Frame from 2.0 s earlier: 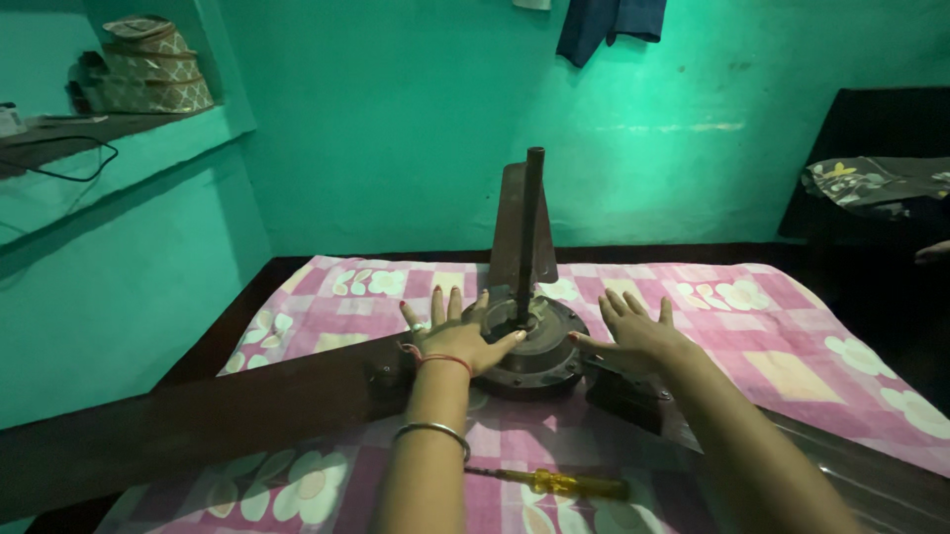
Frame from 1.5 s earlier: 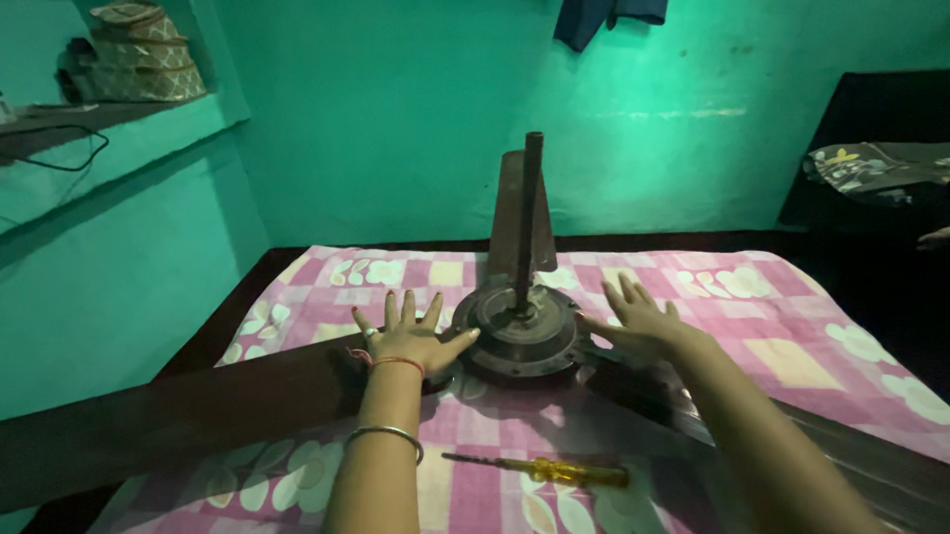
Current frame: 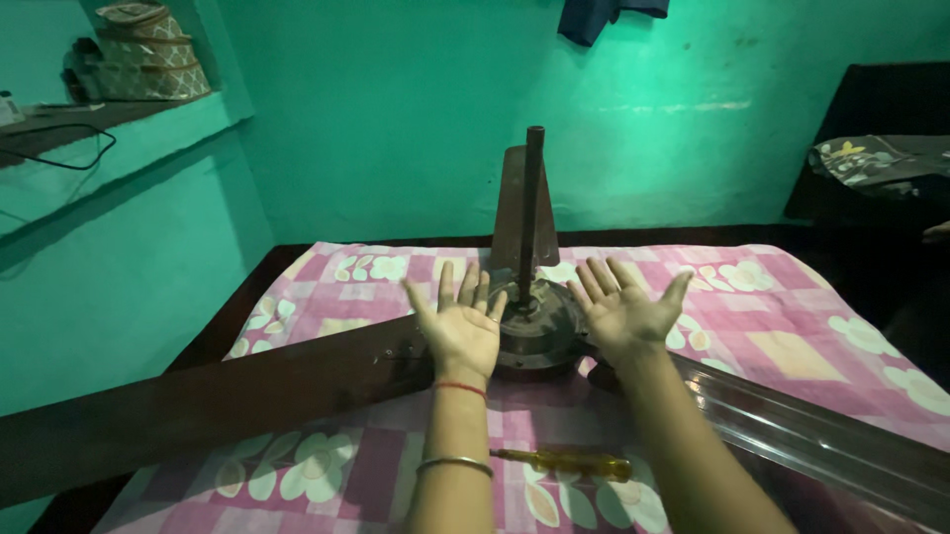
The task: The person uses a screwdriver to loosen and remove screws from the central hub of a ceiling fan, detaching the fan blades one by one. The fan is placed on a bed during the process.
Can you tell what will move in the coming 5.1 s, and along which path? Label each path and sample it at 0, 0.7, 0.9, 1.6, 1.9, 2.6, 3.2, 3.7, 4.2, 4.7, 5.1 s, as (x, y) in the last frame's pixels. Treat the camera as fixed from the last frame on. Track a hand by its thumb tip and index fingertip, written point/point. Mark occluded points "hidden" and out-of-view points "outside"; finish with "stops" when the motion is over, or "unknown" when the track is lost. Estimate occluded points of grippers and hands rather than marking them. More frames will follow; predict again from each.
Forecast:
left hand: (407, 286)/(452, 262) (537, 266)/(488, 231) (541, 313)/(498, 253) (516, 335)/(473, 292) (518, 338)/(457, 300) (510, 352)/(471, 310) (521, 357)/(466, 317) (516, 358)/(465, 317) (435, 321)/(407, 277) (333, 310)/(292, 282) (477, 310)/(454, 293)
right hand: (695, 274)/(605, 256) (547, 289)/(570, 247) (536, 329)/(565, 271) (526, 362)/(574, 297) (546, 387)/(571, 292) (551, 405)/(596, 338) (590, 375)/(596, 310) (590, 391)/(597, 317) (595, 362)/(614, 315) (727, 322)/(765, 294) (541, 324)/(575, 293)

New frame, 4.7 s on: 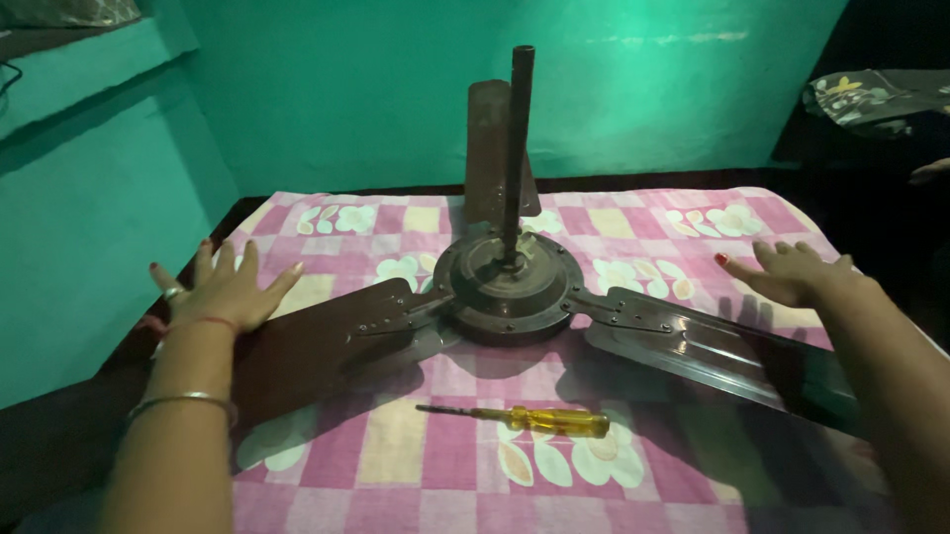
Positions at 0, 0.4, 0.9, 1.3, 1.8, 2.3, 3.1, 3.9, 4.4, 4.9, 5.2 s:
yellow-handled screwdriver: (522, 418) (522, 418) (522, 418) (522, 418) (522, 418) (522, 418) (522, 418) (533, 383) (389, 281) (342, 282) (376, 290)
left hand: (300, 273)/(252, 243) (458, 266)/(432, 249) (454, 283)/(439, 267) (452, 285)/(441, 269) (451, 286)/(438, 266) (451, 283)/(438, 265) (512, 300)/(494, 270) (531, 395)/(508, 386) (388, 300)/(376, 278) (348, 291)/(356, 274) (396, 299)/(371, 274)
right hand: (721, 267)/(760, 237) (526, 279)/(562, 243) (523, 291)/(574, 244) (523, 296)/(576, 248) (523, 294)/(574, 246) (522, 293)/(580, 249) (555, 320)/(565, 295) (561, 399)/(557, 361) (555, 387)/(554, 335) (557, 377)/(556, 342) (557, 385)/(559, 361)

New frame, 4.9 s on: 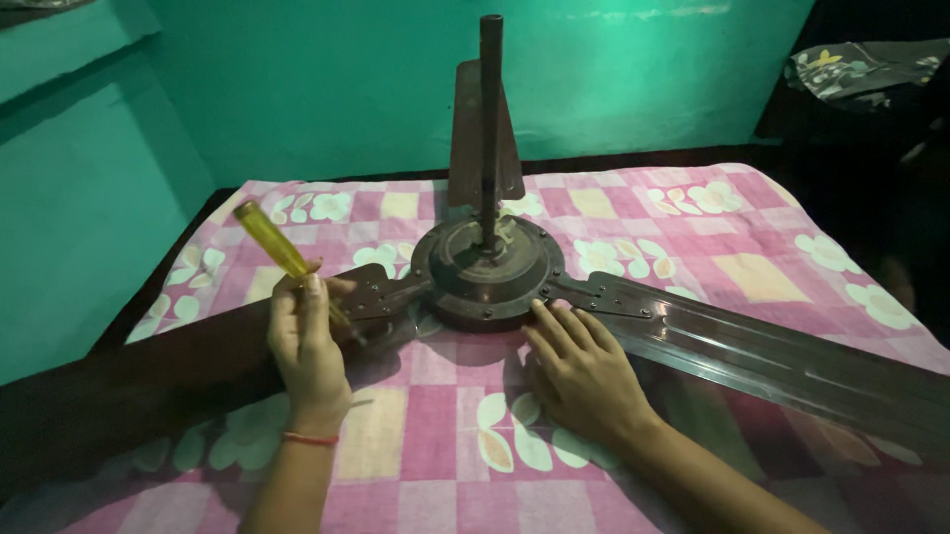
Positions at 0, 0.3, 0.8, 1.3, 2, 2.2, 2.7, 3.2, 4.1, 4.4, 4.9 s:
yellow-handled screwdriver: (301, 273) (338, 282) (409, 313) (410, 310) (431, 237) (450, 186) (481, 216) (478, 205) (498, 205) (489, 202) (489, 202)
left hand: (313, 282)/(321, 265) (364, 290)/(338, 264) (428, 324)/(357, 264) (435, 326)/(358, 259) (460, 260)/(396, 173) (481, 200)/(416, 90) (485, 225)/(471, 115) (489, 228)/(456, 115) (511, 224)/(494, 101) (500, 212)/(484, 96) (509, 222)/(481, 108)
right hand: (533, 366)/(532, 330) (533, 374)/(535, 349) (535, 377)/(536, 351) (536, 373)/(535, 342) (503, 330)/(533, 267) (477, 311)/(514, 225) (481, 334)/(508, 232) (483, 334)/(513, 235) (482, 336)/(507, 240) (498, 317)/(490, 292) (503, 327)/(493, 306)

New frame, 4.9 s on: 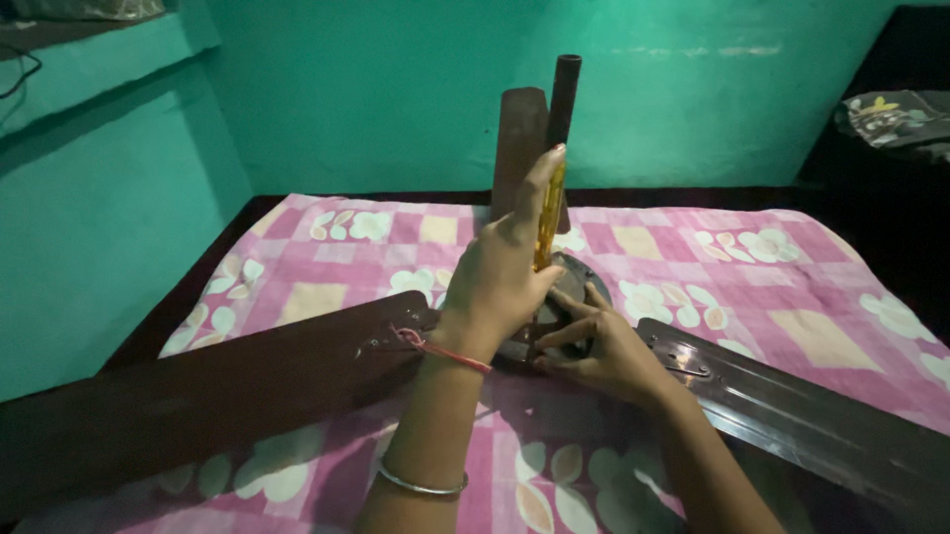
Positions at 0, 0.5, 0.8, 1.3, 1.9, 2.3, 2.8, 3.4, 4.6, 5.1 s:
yellow-handled screwdriver: (545, 242) (548, 255) (543, 252) (552, 260) (547, 248) (550, 246) (568, 250) (553, 239) (576, 240) (572, 234)
left hand: (565, 265)/(550, 150) (575, 275)/(555, 173) (573, 273)/(548, 168) (573, 277)/(562, 176) (565, 255)/(549, 165) (566, 253)/(556, 166) (586, 261)/(581, 174) (573, 237)/(562, 162) (601, 238)/(612, 159) (592, 236)/(600, 156)

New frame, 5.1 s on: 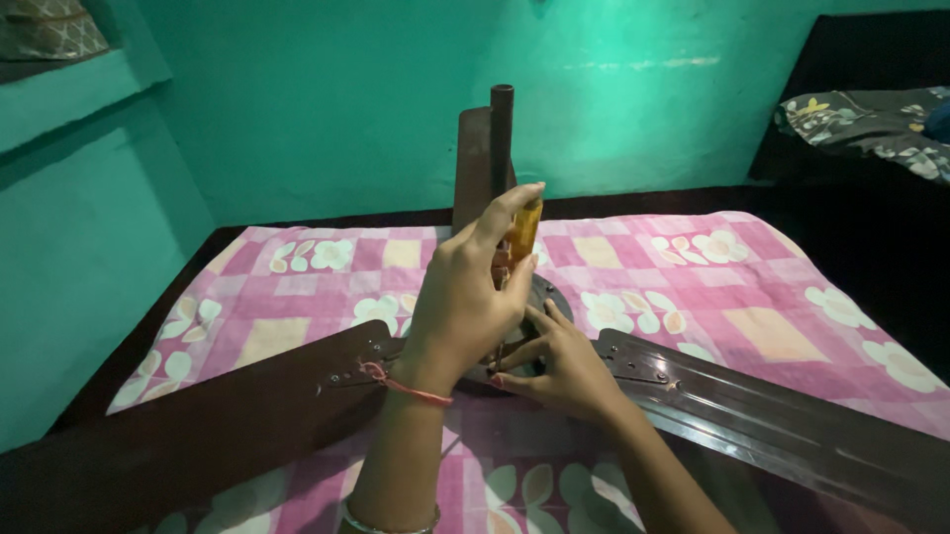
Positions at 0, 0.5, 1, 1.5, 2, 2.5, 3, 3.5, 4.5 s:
yellow-handled screwdriver: (518, 258) (502, 262) (505, 264) (497, 257) (507, 262) stops
left hand: (538, 258)/(537, 181) (525, 259)/(516, 187) (529, 261)/(523, 179) (519, 260)/(513, 171) (520, 257)/(527, 176) (526, 258)/(525, 179) (529, 255)/(529, 174) (537, 256)/(535, 183) (533, 265)/(523, 182)

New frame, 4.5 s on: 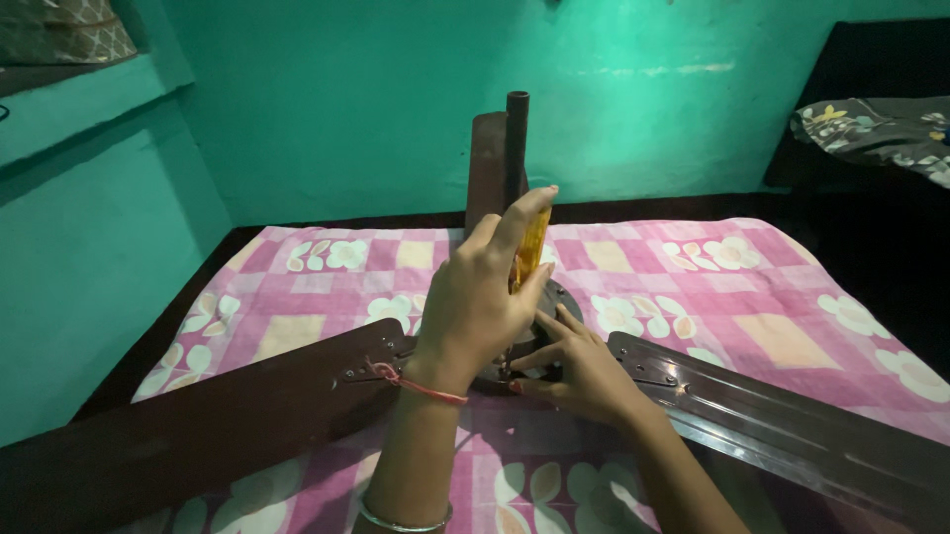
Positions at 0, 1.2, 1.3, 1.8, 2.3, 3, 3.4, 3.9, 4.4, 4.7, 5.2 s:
left hand: (552, 267)/(545, 185) (537, 273)/(510, 192) (535, 277)/(511, 200) (531, 282)/(497, 200) (543, 284)/(529, 192) (542, 283)/(524, 192) (536, 279)/(522, 188) (542, 272)/(527, 186) (552, 271)/(540, 189) (548, 261)/(533, 185) (538, 261)/(518, 190)

